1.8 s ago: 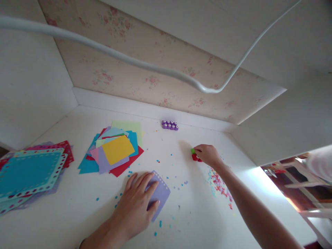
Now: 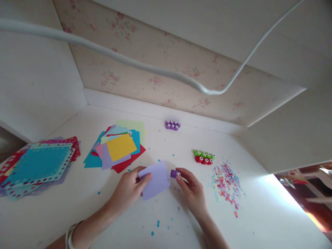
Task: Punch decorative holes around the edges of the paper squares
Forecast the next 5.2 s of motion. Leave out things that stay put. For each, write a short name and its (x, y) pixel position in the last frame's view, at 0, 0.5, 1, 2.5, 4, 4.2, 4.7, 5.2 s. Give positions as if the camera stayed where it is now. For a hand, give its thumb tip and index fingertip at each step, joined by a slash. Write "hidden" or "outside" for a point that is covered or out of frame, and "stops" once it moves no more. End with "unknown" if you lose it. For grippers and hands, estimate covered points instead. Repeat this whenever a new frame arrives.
lavender paper square with punched edge: (155, 180) (152, 176) (152, 179) (154, 192) (156, 195) (156, 196) (157, 195) (156, 191)
small purple paper punch: (175, 174) (171, 178) (167, 182) (165, 179) (163, 179) (163, 179) (167, 179) (176, 183)
left hand: (153, 175)/(150, 177) (150, 172)/(148, 172) (150, 173)/(149, 171) (157, 200)/(157, 189) (160, 204)/(159, 190) (160, 204)/(159, 191) (156, 199)/(156, 193) (153, 194)/(155, 193)
right hand: (178, 177)/(177, 170) (174, 182)/(172, 175) (170, 186)/(167, 179) (170, 179)/(168, 177) (167, 173)/(164, 171) (167, 173)/(163, 171) (170, 173)/(167, 171) (178, 179)/(176, 178)

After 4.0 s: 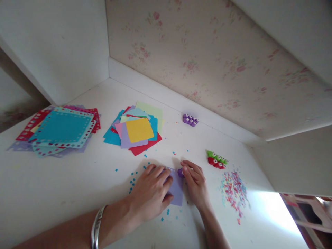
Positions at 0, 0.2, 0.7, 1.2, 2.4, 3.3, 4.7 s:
small purple paper punch: (181, 173) (180, 173) (183, 173) (192, 179) (225, 156) stops
small purple paper punch: (193, 123) (193, 123) (193, 123) (193, 123) (193, 123) (194, 124) (183, 167)
left hand: (174, 196)/(174, 182) (174, 196)/(174, 182) (171, 190)/(171, 184) (169, 184)/(170, 184) (165, 167)/(165, 169) (163, 179)/(174, 175) (171, 170)/(172, 170)
right hand: (184, 168)/(179, 164) (183, 167)/(178, 164) (188, 168)/(182, 165) (196, 176)/(192, 174) (227, 154)/(225, 154) (196, 126)/(195, 121) (188, 172)/(187, 165)

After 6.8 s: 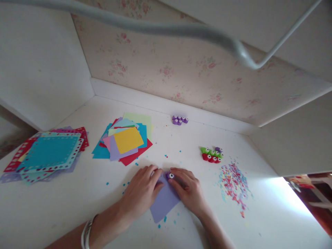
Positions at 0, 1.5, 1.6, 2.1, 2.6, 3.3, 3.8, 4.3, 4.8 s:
small purple paper punch: (170, 176) (168, 177) (168, 177) (168, 176) (171, 178) (183, 180) (191, 179) (180, 186) (179, 185)
left hand: (161, 182)/(163, 175) (170, 205)/(168, 192) (170, 205)/(168, 192) (170, 205)/(169, 193) (168, 209)/(170, 200) (165, 202)/(171, 196) (161, 194)/(166, 179) (163, 193)/(167, 188) (165, 188)/(168, 182)
right hand: (172, 180)/(170, 173) (171, 175)/(168, 175) (171, 175)/(167, 175) (169, 174)/(165, 176) (171, 176)/(167, 179) (186, 179)/(182, 173) (197, 177)/(190, 171) (182, 184)/(177, 181) (183, 181)/(177, 180)

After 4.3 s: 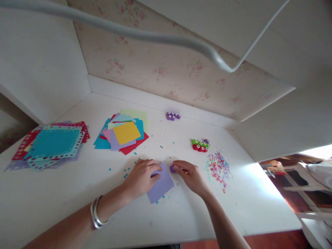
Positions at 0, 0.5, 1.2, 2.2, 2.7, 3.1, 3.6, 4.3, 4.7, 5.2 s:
left hand: (159, 175)/(162, 171) (161, 171)/(163, 166) stops
right hand: (175, 167)/(171, 166) (176, 165)/(171, 164) (180, 162)/(176, 162) (169, 171)/(167, 170) (166, 169)/(166, 167) (166, 171)/(167, 166) (168, 172)/(166, 166) (173, 169)/(169, 167) stops

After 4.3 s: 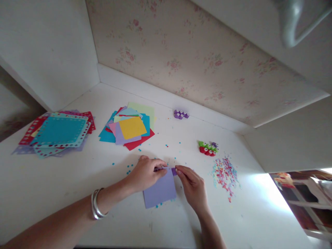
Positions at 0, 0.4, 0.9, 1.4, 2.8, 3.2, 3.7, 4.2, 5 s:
left hand: (167, 171)/(168, 167) (166, 170)/(167, 166) (166, 170)/(168, 166) (166, 171)/(167, 168) (166, 167)/(167, 171) (166, 167)/(167, 170) (166, 169)/(167, 166) (167, 193)/(168, 173) (168, 194)/(168, 174)

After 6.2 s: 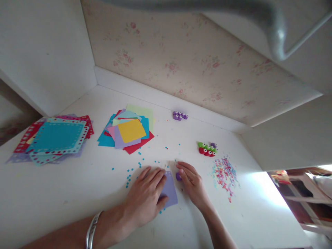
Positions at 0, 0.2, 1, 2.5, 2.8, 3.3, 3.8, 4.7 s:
lavender paper square with punched edge: (163, 190) (162, 183) (162, 183) (162, 183) (162, 183) (162, 183) (159, 179) (162, 187)
small purple paper punch: (179, 176) (181, 177) (216, 143) hidden hidden hidden (214, 144) (214, 144)
small purple paper punch: (186, 116) (186, 116) (186, 116) (187, 116) (187, 116) (192, 115) (188, 164) (178, 171)
left hand: (169, 196)/(170, 179) (169, 196)/(170, 178) (165, 189)/(167, 176) (161, 190)/(165, 175) (160, 190)/(165, 174) (161, 189)/(164, 175) (157, 171)/(165, 161) (164, 172)/(163, 173)
right hand: (181, 170)/(175, 166) (183, 176)/(180, 170) (218, 141)/(217, 140) (187, 121)/(184, 115) (185, 118)/(185, 114) (193, 115)/(193, 112) (189, 167)/(188, 162) (182, 169)/(176, 169)

